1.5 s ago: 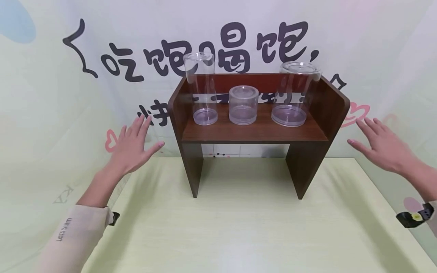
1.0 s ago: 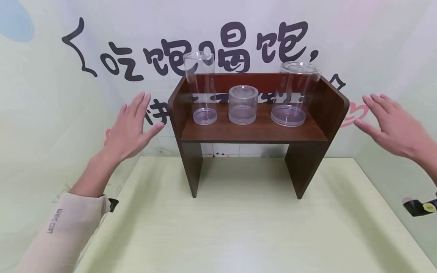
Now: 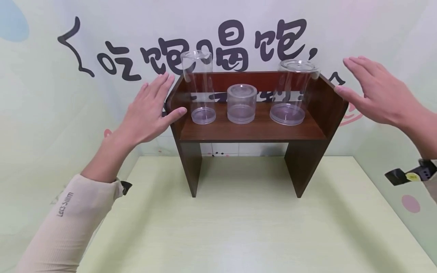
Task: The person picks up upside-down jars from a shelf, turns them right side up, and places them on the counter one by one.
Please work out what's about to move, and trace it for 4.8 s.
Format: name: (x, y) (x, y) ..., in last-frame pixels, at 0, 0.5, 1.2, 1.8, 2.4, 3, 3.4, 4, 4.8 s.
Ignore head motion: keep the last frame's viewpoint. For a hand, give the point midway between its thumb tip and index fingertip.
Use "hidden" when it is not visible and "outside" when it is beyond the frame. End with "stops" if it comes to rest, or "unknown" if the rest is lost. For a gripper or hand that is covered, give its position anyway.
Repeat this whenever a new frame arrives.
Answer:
large wide clear plastic jar: (293, 93) (293, 93) (293, 93) (293, 93) (294, 92) (298, 95) (299, 97) (307, 104) (295, 151)
left hand: (173, 92) (179, 94) (183, 97) stops
right hand: (336, 74) (317, 68) (287, 68) (279, 73) (279, 74) (286, 75) (291, 76) (307, 82) (305, 129)

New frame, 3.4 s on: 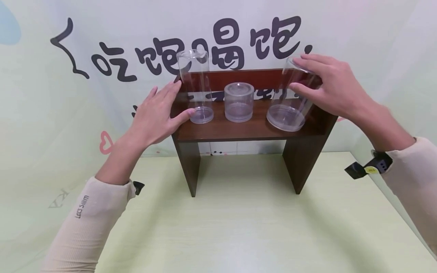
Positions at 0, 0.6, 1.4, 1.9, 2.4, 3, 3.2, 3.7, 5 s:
large wide clear plastic jar: (295, 94) (303, 101) (293, 148) (277, 162) (266, 163) (262, 159) (260, 161) (256, 165) (224, 181)
right hand: (287, 73) (302, 80) (302, 126) (288, 144) (279, 146) (280, 146) (279, 147) (274, 155) (282, 149)

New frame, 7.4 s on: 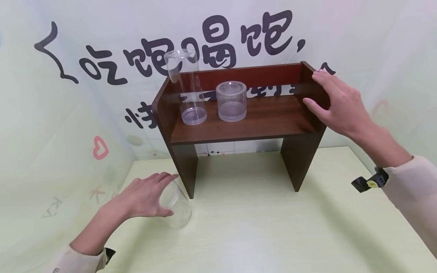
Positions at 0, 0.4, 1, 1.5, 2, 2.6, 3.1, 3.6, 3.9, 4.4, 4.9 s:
large wide clear plastic jar: (173, 203) (172, 206) (164, 213) stops
left hand: (169, 193) (170, 196) (175, 194) (189, 186) (204, 155) (217, 116) (226, 97) (228, 87) (229, 86) (228, 87) (232, 89)

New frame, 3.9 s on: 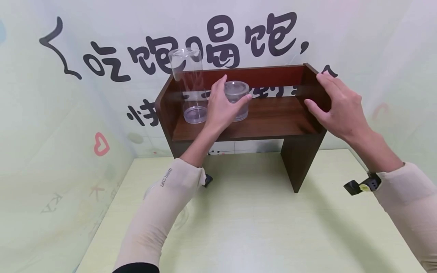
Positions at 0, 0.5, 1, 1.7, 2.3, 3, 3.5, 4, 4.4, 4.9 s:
short frosted plastic jar: (234, 101) (234, 102) (238, 104) (240, 114) (237, 138) (244, 162) (248, 165) (247, 169) (246, 173) (249, 179)
left hand: (232, 86) (231, 87) (235, 89) (236, 101) (231, 126) (231, 151) (228, 156) (227, 159) (227, 164) (222, 165)
right hand: (305, 88) (305, 88) (305, 88) (304, 89) (304, 93) (289, 127) (262, 164) (252, 173) (252, 176) (255, 179)

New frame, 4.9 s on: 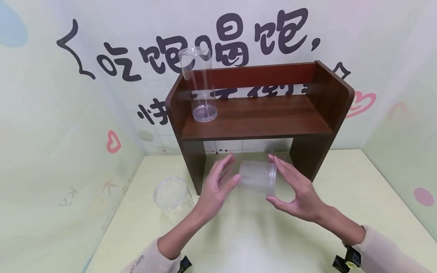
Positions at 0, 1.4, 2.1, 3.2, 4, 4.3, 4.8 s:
short frosted plastic jar: (257, 178) (299, 201) (316, 205) stops
left hand: (230, 164) (178, 92) (182, 92) (185, 95) stops
right hand: (264, 178) (289, 194) (304, 200) (283, 196) (240, 118) (227, 95) (208, 76)

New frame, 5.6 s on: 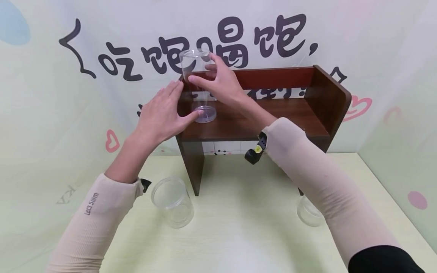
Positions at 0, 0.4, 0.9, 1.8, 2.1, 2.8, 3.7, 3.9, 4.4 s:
tall narrow clear plastic jar: (200, 86) (201, 86) (211, 86) (233, 95) (242, 107) (259, 146) (264, 157) stops
left hand: (186, 97) (186, 97) (185, 100) (186, 96) (186, 94) (184, 91) (226, 161) (235, 170) (235, 173)
right hand: (194, 66) (195, 67) (205, 67) (232, 78) (241, 89) (260, 130) (270, 143) (273, 143) (277, 144)

